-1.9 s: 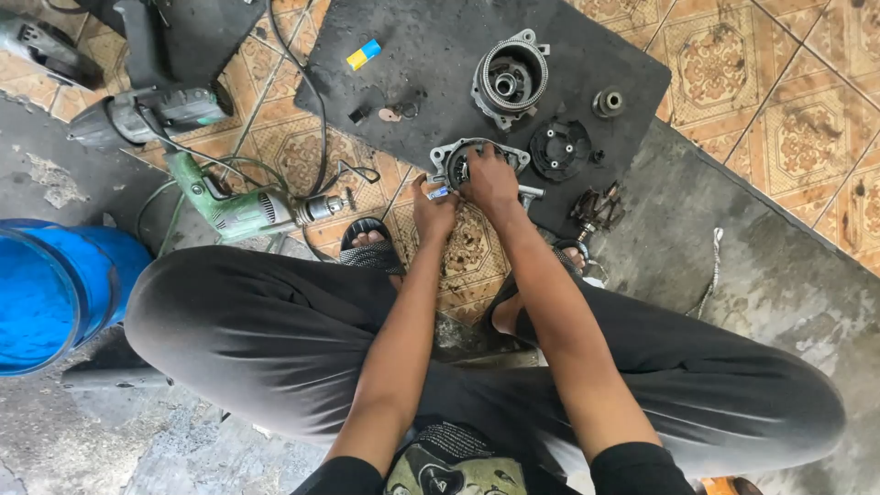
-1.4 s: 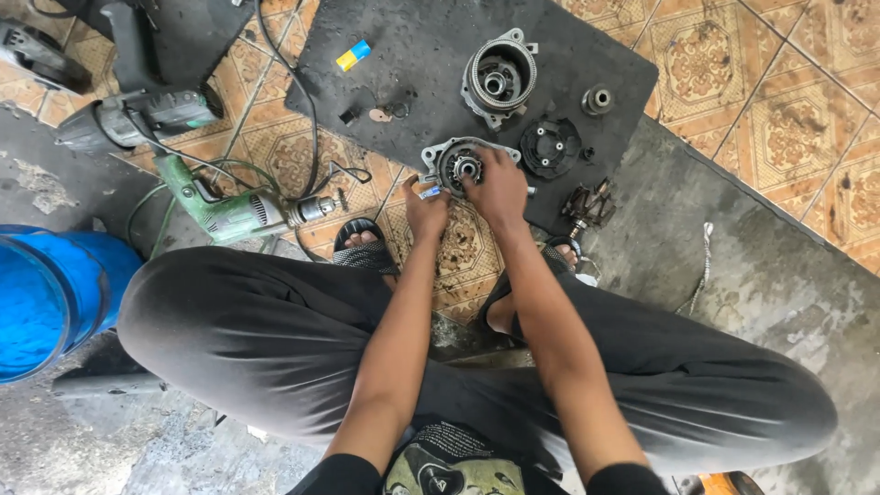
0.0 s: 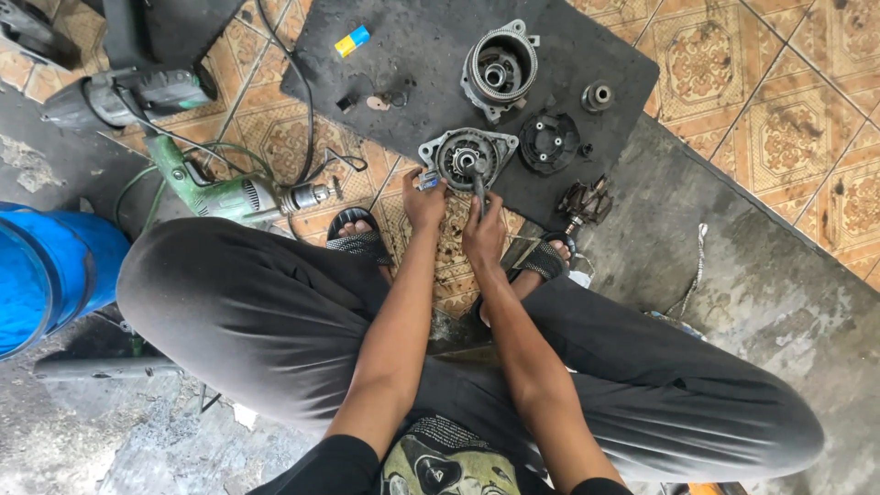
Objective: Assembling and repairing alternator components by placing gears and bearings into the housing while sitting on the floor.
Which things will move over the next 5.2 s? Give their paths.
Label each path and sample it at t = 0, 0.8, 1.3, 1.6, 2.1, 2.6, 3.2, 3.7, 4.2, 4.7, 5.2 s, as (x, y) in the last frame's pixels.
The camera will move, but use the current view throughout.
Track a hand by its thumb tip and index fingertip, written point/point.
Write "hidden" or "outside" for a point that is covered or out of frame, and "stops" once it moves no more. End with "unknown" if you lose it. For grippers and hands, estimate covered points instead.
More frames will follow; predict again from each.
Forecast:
shallow silver alternator end housing: (466, 158) (466, 159) (467, 156) (467, 156) (467, 156) (467, 157) (471, 157) (476, 176) (462, 164) (461, 152) (458, 147)
small metal hammer: (478, 187) (485, 159) (468, 174) (484, 176) (489, 177) (498, 156) (486, 167) (515, 182) (504, 178) (498, 174) (484, 160)
small blue, white and red bearing box: (428, 180) (428, 180) (426, 178) (428, 177) (428, 177) (429, 188) (423, 216) stops
left hand: (439, 179)/(419, 171) (445, 180)/(424, 170) (442, 177)/(420, 168) (442, 177)/(422, 169) (443, 178)/(422, 171) (452, 186)/(425, 185) (455, 194)/(443, 127) (457, 168)/(502, 132) (437, 199)/(448, 132) (445, 189)/(449, 112) (457, 188)/(444, 114)
right hand: (479, 200)/(486, 194) (475, 176)/(487, 168) (461, 190)/(471, 184) (478, 191)/(485, 185) (480, 193)/(487, 190) (492, 172)/(495, 174) (478, 179)/(486, 181) (508, 191)/(508, 194) (501, 188)/(501, 193) (495, 185)/(497, 188) (478, 176)/(488, 156)

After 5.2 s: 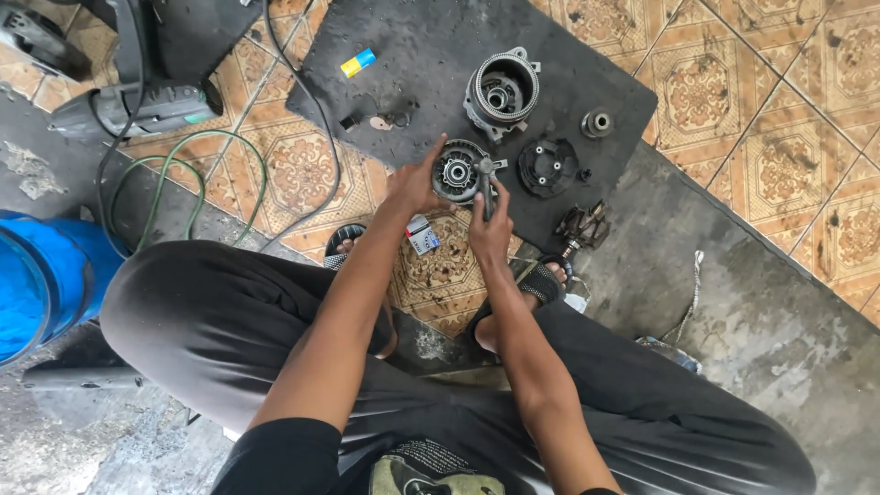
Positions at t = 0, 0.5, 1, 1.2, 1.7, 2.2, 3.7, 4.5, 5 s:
small metal hammer: (485, 184) (471, 176) (466, 174) (477, 181) (484, 184) (487, 189) (466, 188) (472, 179) (469, 186)
right hand: (479, 200)/(489, 180) (465, 191)/(473, 174) (461, 184)/(466, 171) (467, 196)/(479, 187) (474, 197)/(480, 197) (475, 199)/(482, 195) (461, 206)/(473, 207) (462, 191)/(472, 192) (461, 203)/(474, 207)

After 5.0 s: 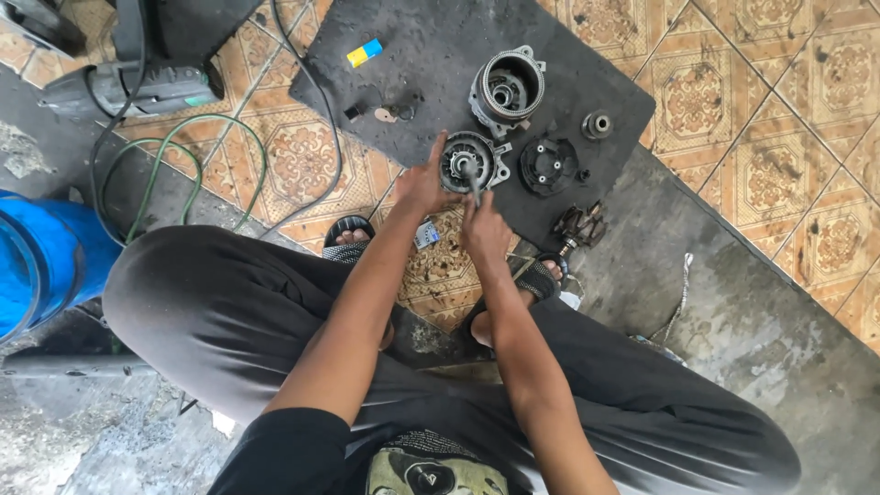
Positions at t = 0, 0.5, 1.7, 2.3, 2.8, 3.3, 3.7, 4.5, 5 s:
small metal hammer: (473, 183) (485, 169) (485, 174) (478, 186) (501, 215) (467, 201) hidden hidden hidden
blue plastic bucket: (47, 261) (47, 261) (47, 261) (47, 261) (47, 261) (47, 261) (16, 244) (236, 221) (331, 191)
left hand: (468, 199)/(447, 134) (470, 202)/(447, 136) (470, 201)/(449, 136) (469, 202)/(447, 134) (470, 191)/(443, 151) (34, 371)/outside outside/(31, 333) (192, 324)/(146, 311) (293, 265)/(257, 246)
right hand: (465, 199)/(476, 204) (481, 184)/(488, 187) (478, 190)/(485, 195) (469, 198)/(477, 201) (494, 223)/(509, 221) (473, 194)/(489, 179) (439, 181)/(445, 166) (209, 254)/(191, 258) (316, 188)/(334, 196)

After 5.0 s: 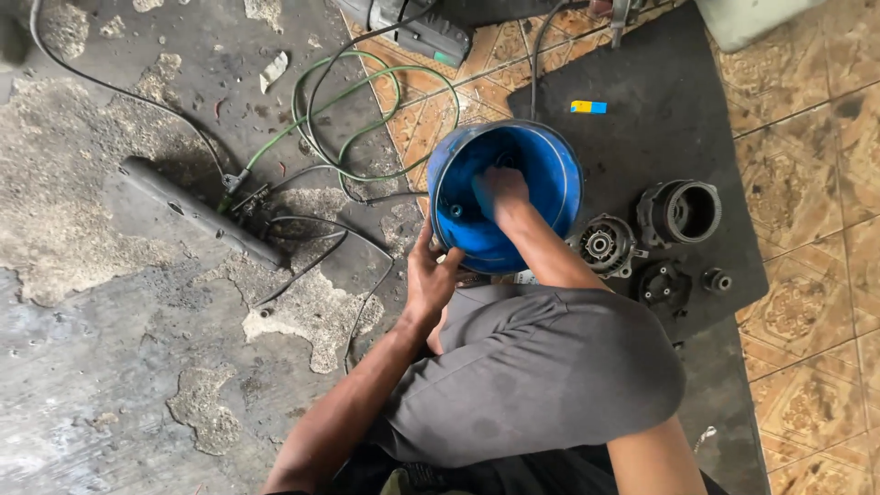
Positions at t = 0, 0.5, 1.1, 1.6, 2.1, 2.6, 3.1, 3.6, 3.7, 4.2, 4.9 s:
blue plastic bucket: (505, 197) (471, 165) (479, 142) (538, 156) stops
small square bearing retainer plate: hidden (492, 166) (617, 274) (627, 274) (610, 245) (600, 241) stops
left hand: (463, 246)/(433, 207) (435, 218)/(415, 193) (438, 198)/(416, 174) (490, 172)/(494, 123) (579, 316)/(603, 260) (581, 301)/(603, 235) (588, 299)/(612, 233) (586, 298)/(610, 232) (588, 299)/(611, 232) stops
right hand: (479, 181)/(487, 195) (501, 171)/(505, 163) (620, 279)/(624, 272) (631, 275)/(630, 270) (615, 247)/(616, 240) (614, 247)/(618, 237) (615, 253)/(624, 240) (611, 251)/(622, 240) stops

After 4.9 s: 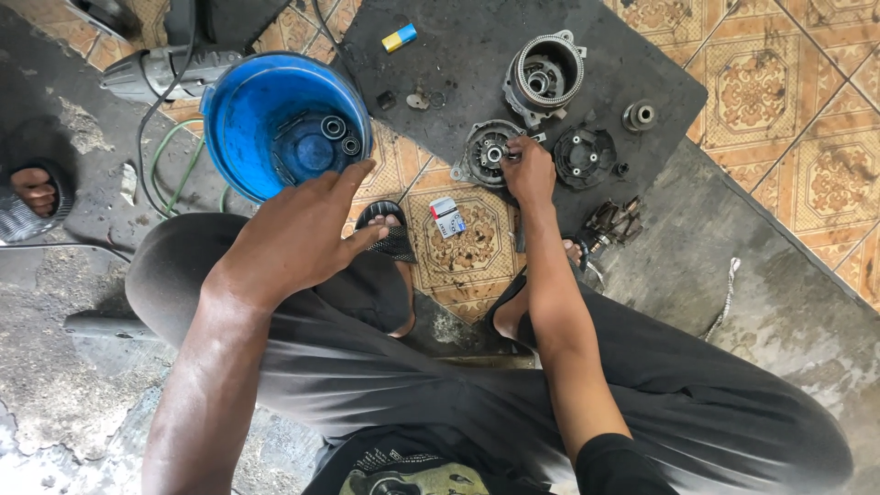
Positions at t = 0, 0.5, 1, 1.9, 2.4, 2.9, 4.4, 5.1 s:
blue plastic bucket: (287, 129) (287, 129) (287, 129) (313, 144) (328, 139) (336, 145) (302, 134) (296, 136)
small dark screws: hidden hidden hidden hidden hidden hidden (425, 160) (517, 180)
left hand: (384, 231)/(372, 159) (384, 233)/(371, 162) (105, 96)/(90, 62) (296, 197)/(249, 144) (297, 202)/(257, 151) (299, 205)/(257, 158) (271, 172)/(235, 156) (519, 187)/(525, 154)
right hand: (504, 158)/(510, 142) (506, 158)/(511, 142) (521, 151)/(521, 144) (374, 139)/(366, 126) (350, 163)/(350, 175) (354, 166)/(353, 177) (416, 153)/(421, 146) (510, 190)/(515, 174)

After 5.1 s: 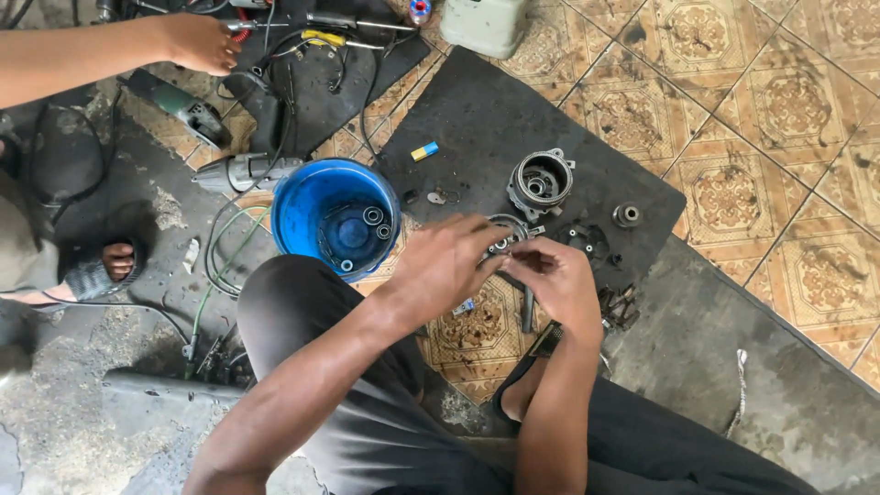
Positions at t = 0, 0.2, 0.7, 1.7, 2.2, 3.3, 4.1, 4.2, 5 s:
small dark screws: (506, 254) (503, 259) (492, 261) (507, 254) (502, 244) (482, 213) (463, 209) stops
left hand: (505, 258)/(511, 234) (497, 261)/(502, 252) (485, 257)/(488, 253) (497, 248)/(501, 246) (496, 240)/(498, 239) (476, 212)/(478, 211) (460, 209)/(460, 209) stops
right hand: (502, 264)/(506, 251) (500, 274)/(504, 259) (489, 275)/(491, 254) (501, 263)/(522, 245) (520, 283)/(527, 238) (518, 233)/(519, 229) stops

